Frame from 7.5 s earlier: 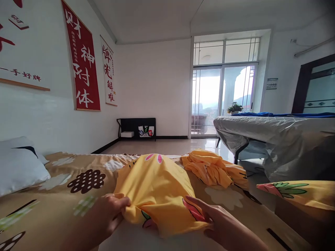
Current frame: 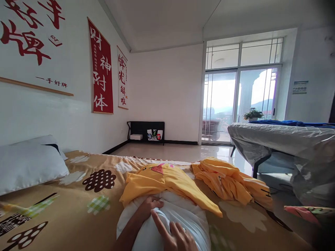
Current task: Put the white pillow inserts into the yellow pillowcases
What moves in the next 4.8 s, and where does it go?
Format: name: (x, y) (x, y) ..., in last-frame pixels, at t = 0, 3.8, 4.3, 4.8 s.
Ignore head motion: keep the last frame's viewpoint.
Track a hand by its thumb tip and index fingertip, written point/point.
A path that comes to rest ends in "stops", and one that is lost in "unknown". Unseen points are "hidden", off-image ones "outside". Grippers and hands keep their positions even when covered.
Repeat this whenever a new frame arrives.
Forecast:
white pillow insert: (165, 220) (179, 205) (165, 221) (167, 239)
yellow pillowcase with carrot print: (165, 181) hidden hidden (157, 181)
right hand: (172, 232)/(153, 211) (198, 171)/(189, 162) (160, 192)/(156, 193) (154, 203)/(155, 206)

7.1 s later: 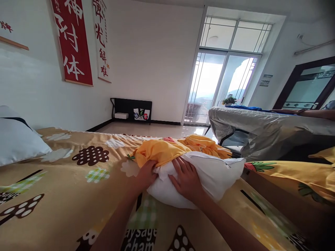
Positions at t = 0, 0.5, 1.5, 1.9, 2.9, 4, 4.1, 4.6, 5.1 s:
white pillow insert: (196, 179) (197, 177) (193, 160) (197, 170) hidden (160, 203) (154, 201) (161, 205) (162, 203)
yellow pillowcase with carrot print: (159, 151) (157, 150) (152, 144) (151, 147) (148, 150) (152, 152) (151, 153) (168, 155) (171, 155)
left hand: (156, 174)/(158, 166) (151, 171)/(153, 169) (146, 169)/(147, 168) (152, 166)/(155, 165) (152, 167)/(155, 172) (114, 197)/(118, 197) (112, 190)/(116, 189) (156, 148)/(153, 155) (158, 176)/(160, 175)
right hand: (172, 173)/(173, 161) (161, 192)/(157, 181) (158, 172)/(154, 164) (155, 188)/(146, 180) unknown

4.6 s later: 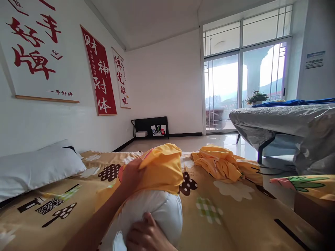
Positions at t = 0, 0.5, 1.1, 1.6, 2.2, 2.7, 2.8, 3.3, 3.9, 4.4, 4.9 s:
white pillow insert: (151, 218) (152, 216) (150, 217) (147, 214) (162, 214) (159, 206) (158, 202) (178, 190) (175, 189) (172, 187) (190, 184)
yellow pillowcase with carrot print: (156, 169) (155, 168) (154, 168) (155, 167) (162, 173) (160, 167) (159, 164) (161, 166) (171, 149) (168, 146) (171, 157)
left hand: (144, 162)/(143, 168) (140, 186)/(143, 186) (143, 180)/(147, 179) (131, 187)/(133, 185) (154, 193)/(153, 196) (142, 177)/(143, 173) (140, 174)/(140, 171) (158, 187)/(158, 195) (159, 180)/(163, 169) (140, 165)/(147, 164) (173, 185)/(172, 197)
right hand: (124, 241)/(132, 247) (127, 237)/(133, 244) (127, 245)/(133, 241) (145, 216)/(146, 194) (164, 197)/(162, 200) (153, 219)/(157, 198) (146, 235)/(151, 204) (153, 201)/(152, 187) (182, 192)/(178, 168) (173, 200)/(167, 182) (165, 188)/(163, 187)

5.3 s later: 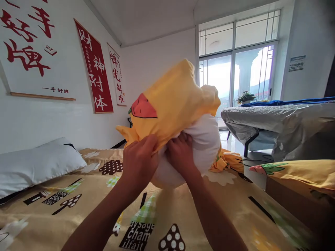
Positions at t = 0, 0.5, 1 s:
white pillow insert: (191, 150) (154, 169) (156, 182)
yellow pillowcase with carrot print: (167, 108) (138, 162) (137, 177)
left hand: (150, 145)/(154, 153) (128, 170)/(128, 174) (136, 197)/(136, 206)
right hand: (167, 147)/(159, 141) (155, 184)/(152, 163) (141, 194)/(139, 194)

